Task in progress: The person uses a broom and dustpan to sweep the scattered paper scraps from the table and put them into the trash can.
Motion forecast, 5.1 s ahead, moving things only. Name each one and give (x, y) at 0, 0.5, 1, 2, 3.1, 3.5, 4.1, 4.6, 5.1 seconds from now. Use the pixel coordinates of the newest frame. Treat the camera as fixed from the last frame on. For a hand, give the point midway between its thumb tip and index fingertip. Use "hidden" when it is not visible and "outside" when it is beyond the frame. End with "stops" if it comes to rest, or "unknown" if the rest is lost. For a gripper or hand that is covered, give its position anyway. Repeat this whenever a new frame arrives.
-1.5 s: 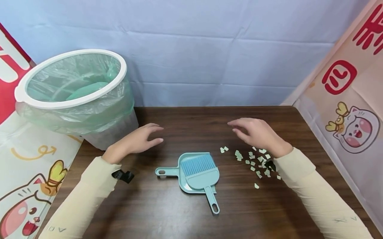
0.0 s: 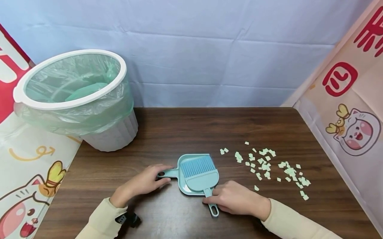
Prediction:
small teal hand broom: (202, 179) (201, 179) (200, 177) (197, 168) (197, 158) (210, 132) (227, 130) (228, 134) (230, 144)
right hand: (214, 202) (213, 204) (209, 202) (206, 179) (210, 159) (226, 135) (238, 134) (240, 139) (244, 149)

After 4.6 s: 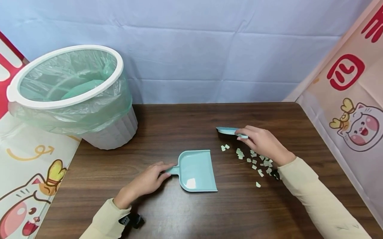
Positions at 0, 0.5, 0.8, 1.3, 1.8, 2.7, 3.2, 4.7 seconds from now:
small teal hand broom: (229, 131) (231, 141) (232, 149) (237, 151) (255, 180) (248, 173) (240, 151) (251, 150)
right hand: (241, 136) (245, 146) (247, 151) (254, 147) (264, 165) (254, 160) (248, 142) (256, 137)

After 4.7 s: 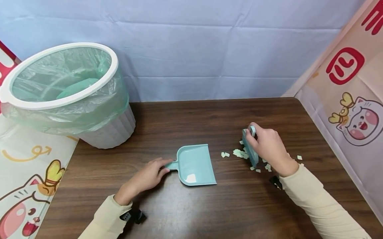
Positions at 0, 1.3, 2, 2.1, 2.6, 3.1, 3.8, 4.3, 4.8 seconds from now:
small teal hand broom: (250, 147) (238, 153) (246, 166) (244, 163) (243, 145) (250, 152) (236, 155) (229, 160) (218, 163)
bunch of pale green paper scraps: (240, 154) (236, 162) (233, 160) (228, 160) (231, 158) (231, 158) (225, 157) (218, 158) (210, 160)
right hand: (254, 134) (252, 150) (254, 154) (252, 151) (253, 133) (253, 138) (238, 142) (225, 145) (214, 148)

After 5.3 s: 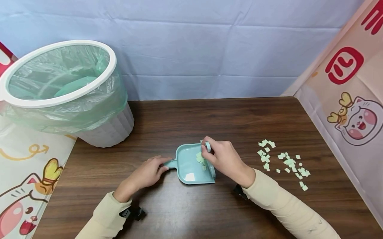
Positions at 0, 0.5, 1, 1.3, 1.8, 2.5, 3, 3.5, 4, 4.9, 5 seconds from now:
small teal dustpan: (192, 164) (192, 164) (192, 164) (192, 164) (192, 164) (192, 163) (192, 164) (192, 164) (192, 163) (174, 149) (170, 144)
small teal hand broom: (210, 163) (213, 147) (215, 145) (212, 144) (219, 138) (246, 148) (250, 155) stops
bunch of pale green paper scraps: (201, 159) (195, 161) (195, 161) (195, 160) (195, 160) (195, 161) (195, 161) (195, 161) (195, 160) (179, 146) (175, 142)
left hand: (174, 162) (174, 163) (174, 162) (175, 163) (175, 162) (175, 163) (175, 163) (174, 162) (173, 161) (152, 148) (147, 144)
right hand: (208, 149) (219, 135) (219, 133) (219, 132) (229, 125) (257, 131) (260, 138) (257, 139) stops

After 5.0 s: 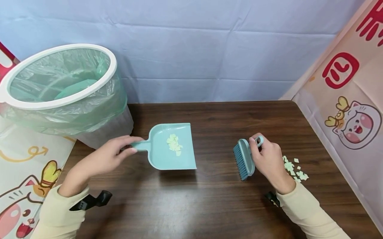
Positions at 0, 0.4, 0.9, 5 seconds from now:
small teal dustpan: (169, 146) (153, 129) (134, 105) hidden
bunch of pale green paper scraps: (174, 144) (159, 126) (142, 101) hidden
left hand: (146, 146) (125, 131) (99, 108) unknown

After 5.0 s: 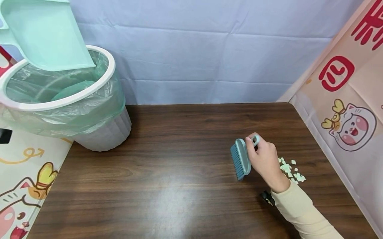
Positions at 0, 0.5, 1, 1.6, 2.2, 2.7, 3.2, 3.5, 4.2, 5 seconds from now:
small teal dustpan: hidden hidden hidden (118, 57) (161, 96) (178, 130) (184, 150) (188, 159) (190, 165) (190, 166)

